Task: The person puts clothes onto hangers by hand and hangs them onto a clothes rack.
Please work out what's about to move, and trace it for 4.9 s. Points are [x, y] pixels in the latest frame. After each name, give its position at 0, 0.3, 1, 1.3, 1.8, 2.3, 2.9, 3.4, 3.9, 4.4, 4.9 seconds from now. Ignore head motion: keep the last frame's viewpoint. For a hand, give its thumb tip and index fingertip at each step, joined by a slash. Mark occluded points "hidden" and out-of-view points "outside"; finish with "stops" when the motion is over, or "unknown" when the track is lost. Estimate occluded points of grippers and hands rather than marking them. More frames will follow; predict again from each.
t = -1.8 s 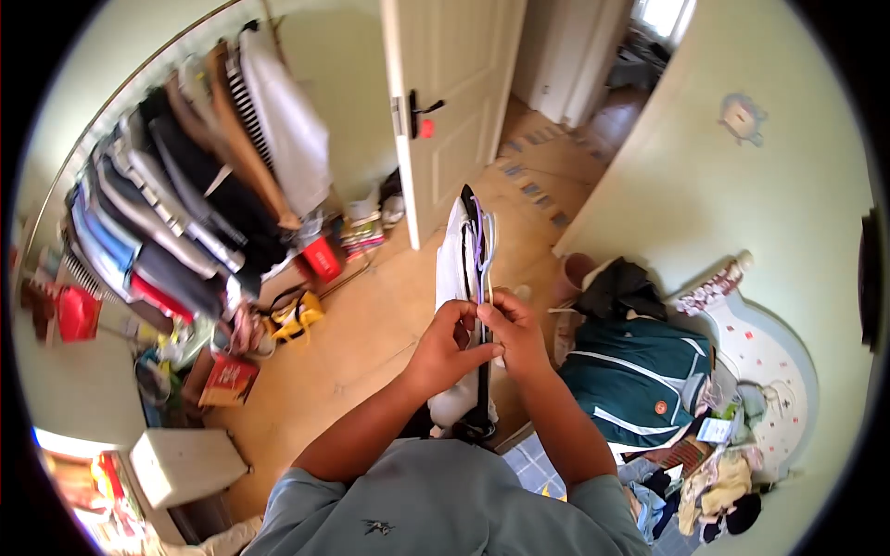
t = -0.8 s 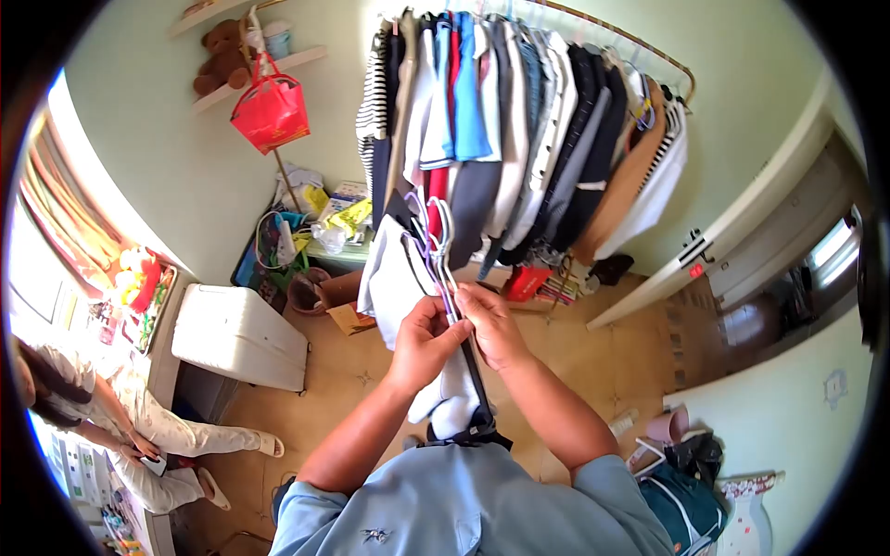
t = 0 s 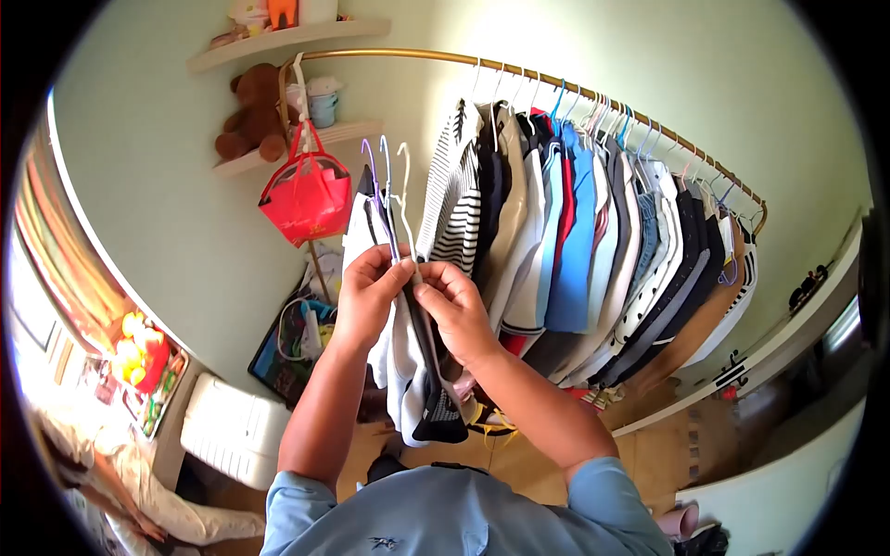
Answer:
bunch of white, grey and black clothes on hangers: [403, 334] [396, 243] [384, 199] [396, 182] [413, 187] [425, 149] [425, 149] hidden hidden hidden hidden
left hand: [406, 262]/[409, 252] [392, 178]/[398, 171] [409, 122]/[418, 123] [413, 102]/[422, 102] [416, 113]/[417, 111] [445, 203]/[447, 192] [569, 523]/[579, 527] outside outside outside unknown
right hand: [419, 286]/[415, 274] [431, 166]/[434, 161] [391, 145]/[398, 152] [421, 124]/[422, 124] [422, 141]/[437, 132] [449, 258]/[462, 236] [565, 539]/[572, 533] outside outside outside unknown

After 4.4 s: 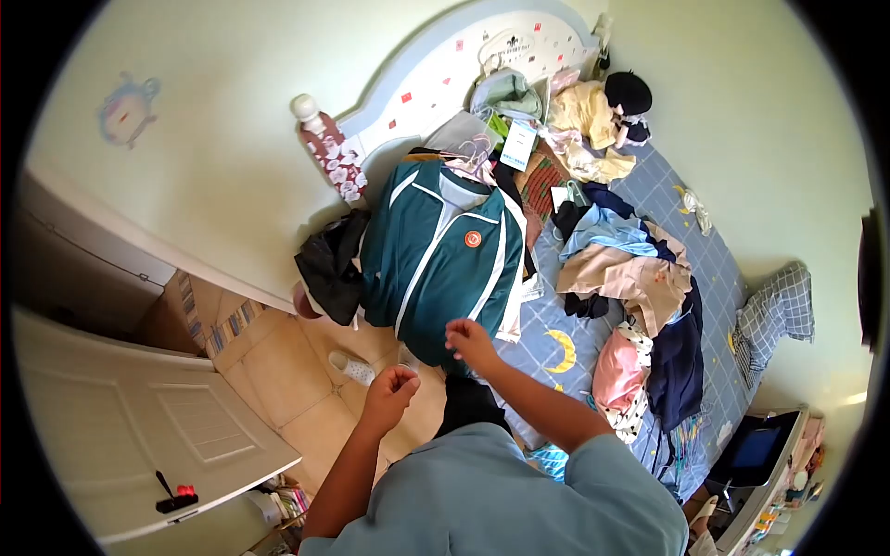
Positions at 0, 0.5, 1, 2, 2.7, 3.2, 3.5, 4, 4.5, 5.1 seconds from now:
teal jacket with white stripes: [442, 261] [439, 253] [439, 242] [428, 246] [425, 247] [426, 246] [424, 249] [400, 255] [361, 310] [346, 479]
cream top on a white hanger: [466, 167] [466, 167] [466, 167] [491, 193] [484, 199] [486, 200] [473, 193] [451, 212] [420, 329] [419, 545]
mustard sweater on a white hanger: hidden [425, 158] [425, 158] [425, 158] [460, 195] [437, 170] [465, 193] [443, 204] [367, 279] [254, 481]
black printed top on a pink hanger: hidden [505, 170] [505, 170] [505, 170] [505, 170] [505, 170] [465, 179] [458, 182] [411, 294] outside
left hand: [416, 380]/[414, 378] [456, 251]/[454, 251] [473, 193]/[471, 194] [469, 172]/[468, 177] [467, 175]/[464, 178] [467, 169]/[463, 176] [463, 173]/[457, 185] [437, 194]/[439, 199] [389, 303]/[398, 299] [323, 533]/[329, 525]
right hand: [449, 335]/[448, 328] [492, 193]/[498, 185] [486, 178]/[488, 173] [489, 175]/[487, 166] [488, 176]/[490, 172] [480, 176]/[477, 174] [490, 168]/[493, 154] [478, 162]/[475, 167] [411, 292]/[402, 289] [354, 550]/[345, 539]

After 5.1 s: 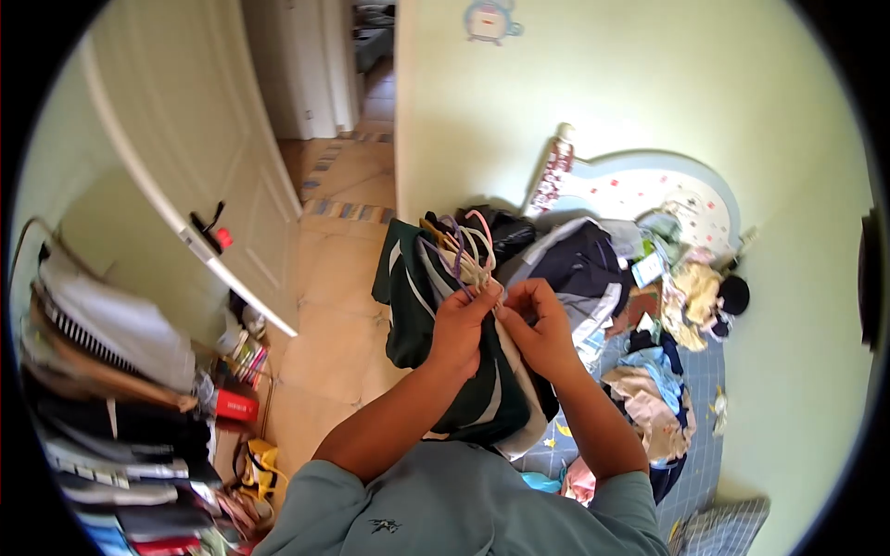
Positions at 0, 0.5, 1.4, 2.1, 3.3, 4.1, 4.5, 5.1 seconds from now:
teal jacket with white stripes: [431, 327] [340, 434] outside hidden hidden hidden hidden hidden
cream top on a white hanger: [512, 368] [440, 445] outside hidden hidden hidden hidden hidden
mustard sweater on a white hanger: [442, 236] [290, 387] hidden hidden hidden hidden hidden hidden
black printed top on a pink hanger: [535, 375] [447, 505] hidden hidden hidden hidden hidden hidden
left hand: [490, 287]/[495, 289] [355, 440]/[367, 438] unknown
right hand: [503, 312]/[511, 297] [372, 473]/[370, 456] unknown

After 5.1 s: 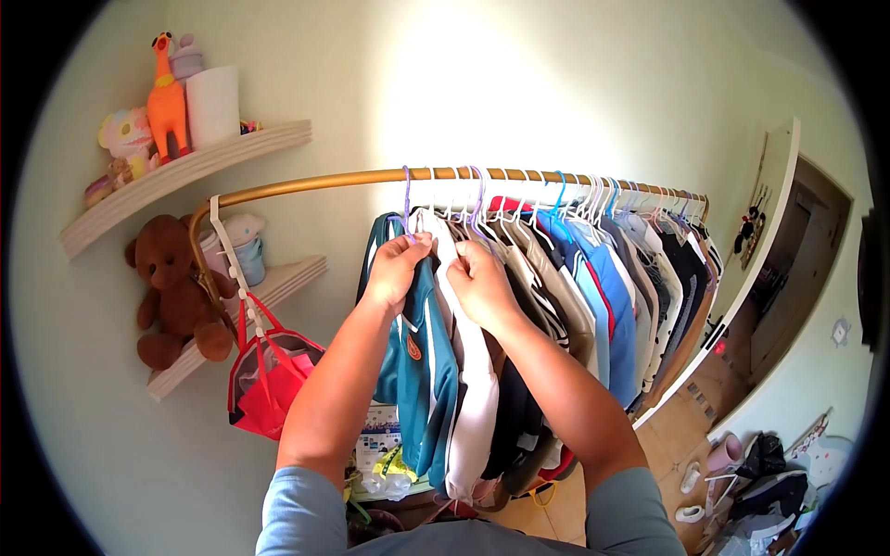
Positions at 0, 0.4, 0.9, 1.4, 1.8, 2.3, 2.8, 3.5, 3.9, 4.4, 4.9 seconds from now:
left hand: [426, 238]/[430, 241] [418, 250]/[410, 243] [416, 326]/[384, 294] [415, 390]/[409, 372] [584, 524]/[584, 517] outside [732, 528]/[728, 528] [764, 527]/[762, 528] [751, 544]/[748, 544] outside outside
right hand: [449, 264]/[452, 262] [475, 274]/[484, 251] [479, 309]/[478, 283] [526, 412]/[537, 378] [619, 515]/[620, 502] outside [748, 537]/[747, 534] [772, 533]/[770, 532] outside outside outside

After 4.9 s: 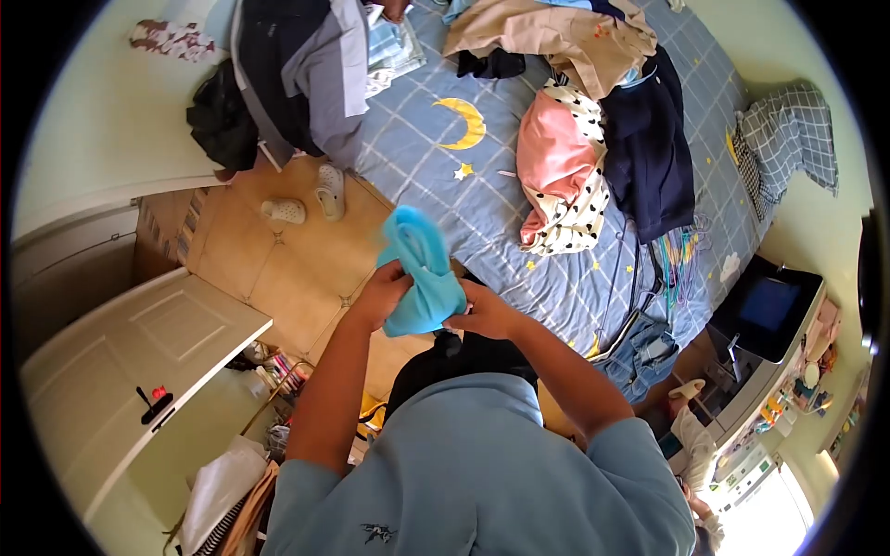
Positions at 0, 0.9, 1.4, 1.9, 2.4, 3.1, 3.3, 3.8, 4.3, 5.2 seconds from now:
turquoise striped tank top: [420, 275] [370, 415] [349, 449] [340, 468] [382, 514] [412, 402] [438, 383] [575, 323] [566, 306] [508, 396]
purple plastic hanger: [619, 285] [619, 285] [619, 285] [619, 285] [619, 285] [619, 285] [619, 285] [619, 285] [624, 277] [546, 432]
left hand: [415, 270]/[421, 264] [360, 472]/[369, 462] [328, 548]/[325, 539] [308, 521]/[300, 516] outside/[322, 530] outside [427, 503]/[427, 480] [577, 361]/[572, 339] [572, 344]/[561, 322] [487, 441]/[473, 425]
right hand: [448, 327]/[437, 291] [381, 437]/[381, 398] [379, 468]/[374, 427] [350, 493]/[341, 489] [350, 552]/[346, 547] [452, 393]/[466, 363] [521, 368]/[522, 353] [616, 313]/[624, 308] [630, 298]/[631, 296] [589, 443]/[586, 432]

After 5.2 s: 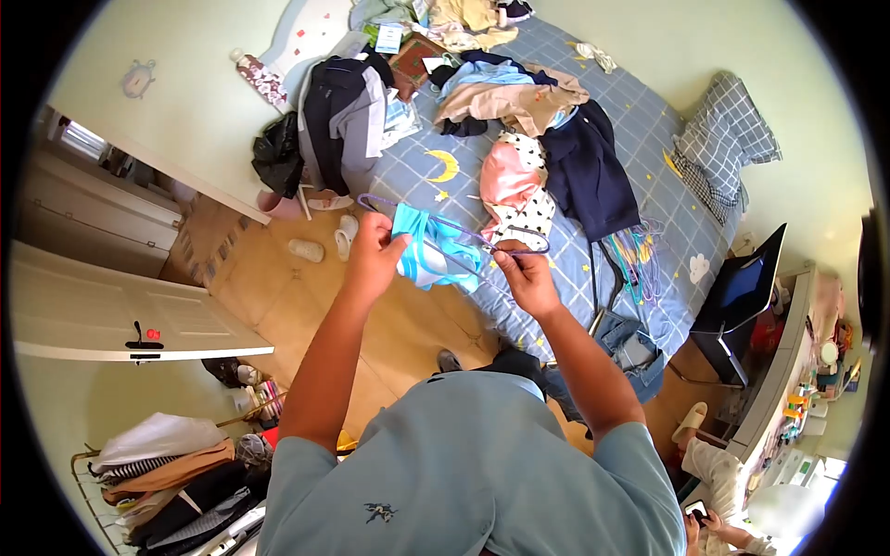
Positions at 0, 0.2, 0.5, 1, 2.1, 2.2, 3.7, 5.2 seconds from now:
turquoise striped tank top: [435, 250] [405, 291] [385, 321] [374, 298] [424, 313] [430, 310] [315, 231] [327, 118]
purple plastic hanger: [452, 234] [429, 259] [425, 244] [390, 213] [392, 276] [406, 284] [317, 210] [341, 82]
left hand: [405, 237]/[396, 219] [380, 250]/[366, 228] [365, 263]/[356, 257] [285, 286]/[292, 288] [315, 316]/[319, 315] [334, 314]/[336, 312] [259, 244]/[255, 233] [288, 130]/[288, 133]
right hand: [497, 257]/[494, 253] [474, 261]/[473, 256] [473, 275]/[478, 260] [455, 286]/[458, 286] [531, 220]/[527, 213] [504, 241]/[498, 227] [366, 194]/[361, 185] [372, 81]/[375, 74]

